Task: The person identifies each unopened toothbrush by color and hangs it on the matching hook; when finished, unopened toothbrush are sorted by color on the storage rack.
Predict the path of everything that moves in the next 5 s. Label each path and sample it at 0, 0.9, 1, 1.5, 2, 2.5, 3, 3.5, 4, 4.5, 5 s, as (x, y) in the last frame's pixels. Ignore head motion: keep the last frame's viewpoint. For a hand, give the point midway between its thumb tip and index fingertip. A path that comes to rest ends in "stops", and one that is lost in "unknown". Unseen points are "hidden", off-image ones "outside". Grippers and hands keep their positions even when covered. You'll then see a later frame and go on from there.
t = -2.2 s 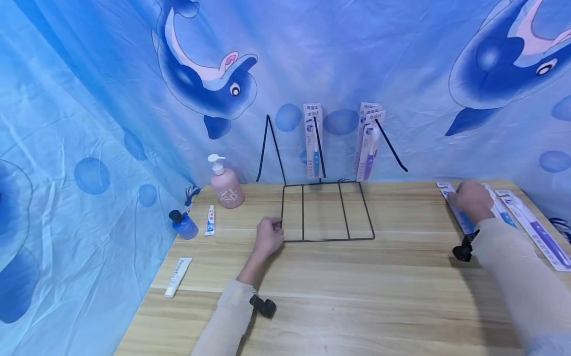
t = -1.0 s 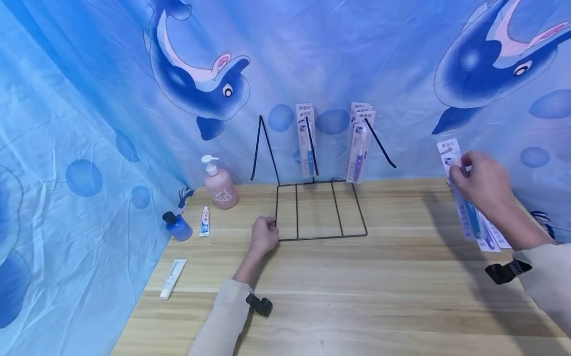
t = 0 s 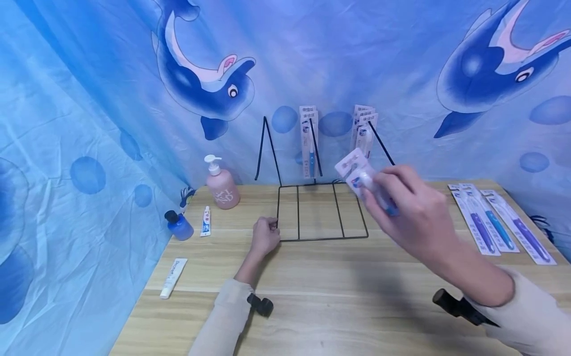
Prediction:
blue toothbrush in package: (373, 191) (330, 180) (325, 173) (313, 153) (307, 153) (312, 161) stops
purple toothbrush in package: (472, 220) (472, 220) (472, 220) (472, 220) (472, 220) (472, 220) (473, 221) (473, 221) (469, 221) (471, 213) (462, 187)
right hand: (366, 187) (324, 176) (321, 170) (310, 143) (306, 137) (324, 159) (440, 177) (474, 195) (465, 205) (467, 192) (459, 163)

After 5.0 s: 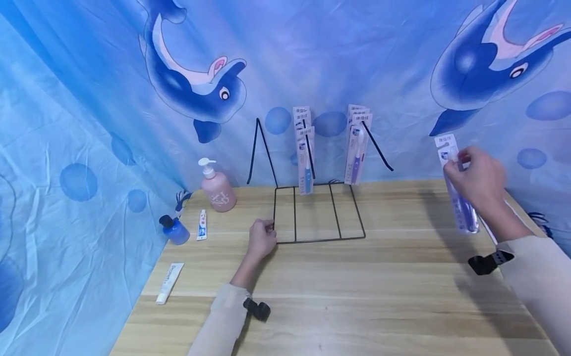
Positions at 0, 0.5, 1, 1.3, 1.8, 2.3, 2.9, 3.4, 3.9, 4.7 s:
purple toothbrush in package: (458, 185) (427, 192) (409, 206) (398, 203) (367, 167) (357, 156) stops
blue toothbrush in package: (487, 217) (487, 217) (487, 217) (487, 217) (487, 217) (487, 217) (487, 217) (487, 217) (481, 213) (487, 205)
right hand: (454, 161) (424, 172) (405, 191) (394, 186) (371, 160) (361, 145) (361, 145) (431, 152) (476, 183) (486, 195)

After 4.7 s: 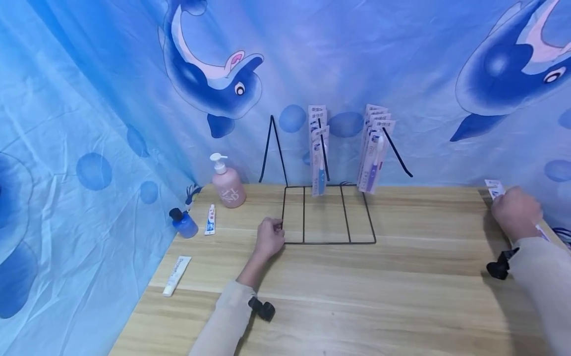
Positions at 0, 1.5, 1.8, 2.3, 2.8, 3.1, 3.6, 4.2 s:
blue toothbrush in package: (509, 217) (418, 209) (372, 211) (344, 210) (325, 175) (319, 162) (318, 155) (319, 158)
right hand: (509, 206) (416, 188) (367, 198) (336, 197) (321, 167) (318, 152) (316, 145) (317, 151)

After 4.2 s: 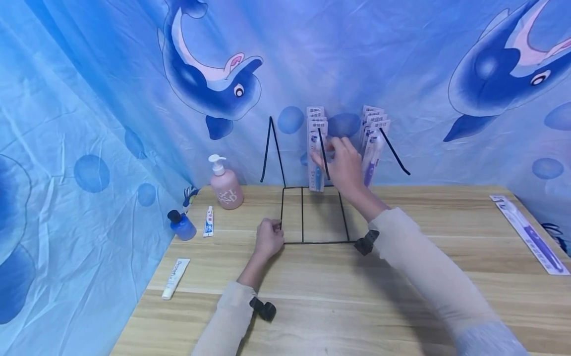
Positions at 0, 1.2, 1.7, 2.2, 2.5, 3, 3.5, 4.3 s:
purple toothbrush in package: (531, 234) (526, 228) (525, 223) (525, 219) (529, 208) (515, 189) (473, 187) (428, 212)
right hand: (316, 152) (517, 209) unknown

